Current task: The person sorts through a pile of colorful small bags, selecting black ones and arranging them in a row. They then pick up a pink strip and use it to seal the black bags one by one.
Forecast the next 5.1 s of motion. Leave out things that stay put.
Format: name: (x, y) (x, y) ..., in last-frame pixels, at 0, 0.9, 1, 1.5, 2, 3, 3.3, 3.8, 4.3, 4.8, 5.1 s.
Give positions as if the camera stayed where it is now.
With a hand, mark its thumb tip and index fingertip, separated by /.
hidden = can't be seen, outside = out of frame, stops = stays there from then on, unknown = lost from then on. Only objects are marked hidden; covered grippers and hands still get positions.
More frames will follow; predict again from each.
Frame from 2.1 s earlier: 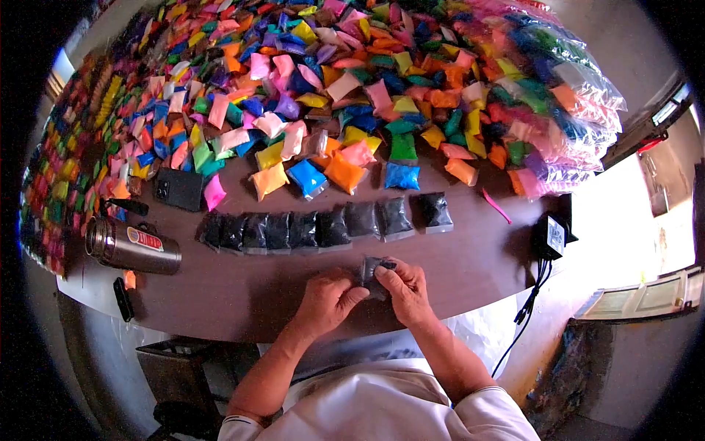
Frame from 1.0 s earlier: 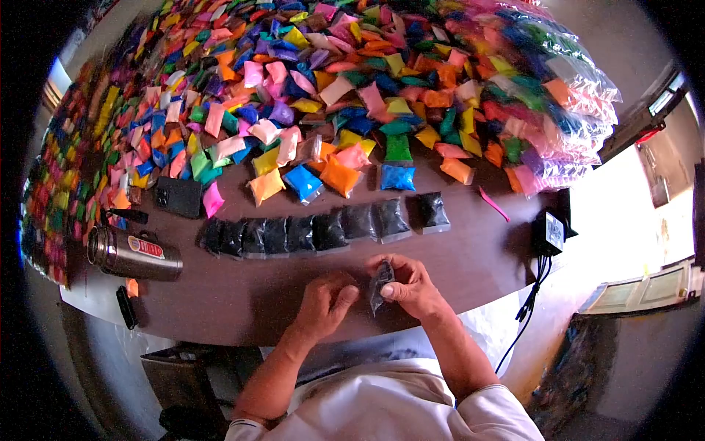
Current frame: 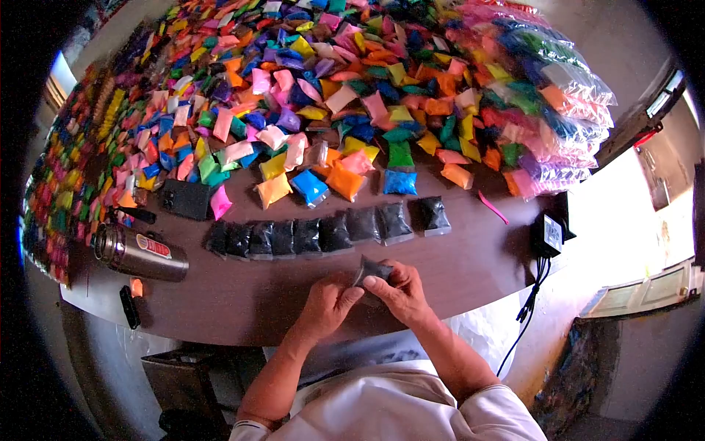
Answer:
small black bag: (372, 272) (369, 272) (369, 271) (373, 274) (379, 285) (373, 273) (371, 270) (372, 271) (378, 267) (460, 209) (445, 214)
right hand: (365, 280)/(365, 280) (368, 282)/(363, 282) (366, 283)/(363, 282) (371, 278)/(365, 271) (380, 283)/(367, 262) (360, 275)/(361, 276) (360, 283)/(357, 283) (371, 270)/(363, 273) (370, 280)/(369, 273) (461, 204)/(469, 203) (445, 210)/(454, 210)

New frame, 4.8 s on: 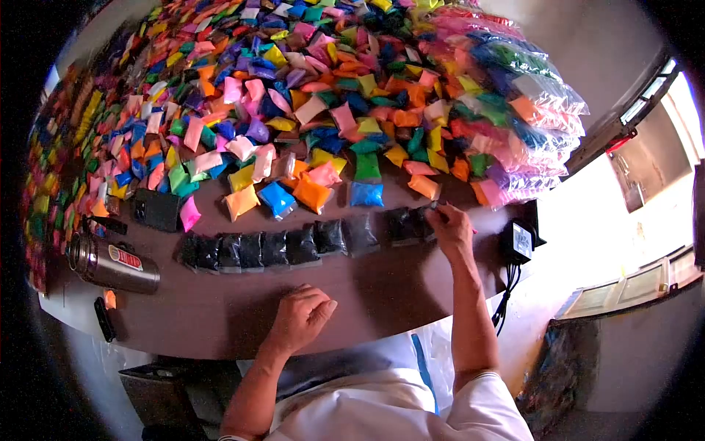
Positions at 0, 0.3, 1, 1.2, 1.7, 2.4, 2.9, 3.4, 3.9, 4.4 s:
small black bag: (427, 219) (413, 225) stops
left hand: (334, 303)/(327, 307) (335, 303)/(327, 306) (334, 302)/(326, 306) (334, 302)/(327, 306) (333, 302)/(325, 306) (334, 302)/(326, 305) (332, 303)/(325, 305) (336, 304)/(327, 307) (388, 322)/(375, 320) (382, 314)/(374, 312)
right hand: (429, 215)/(436, 214) (412, 221)/(421, 221) (507, 351)/(461, 357) outside unknown

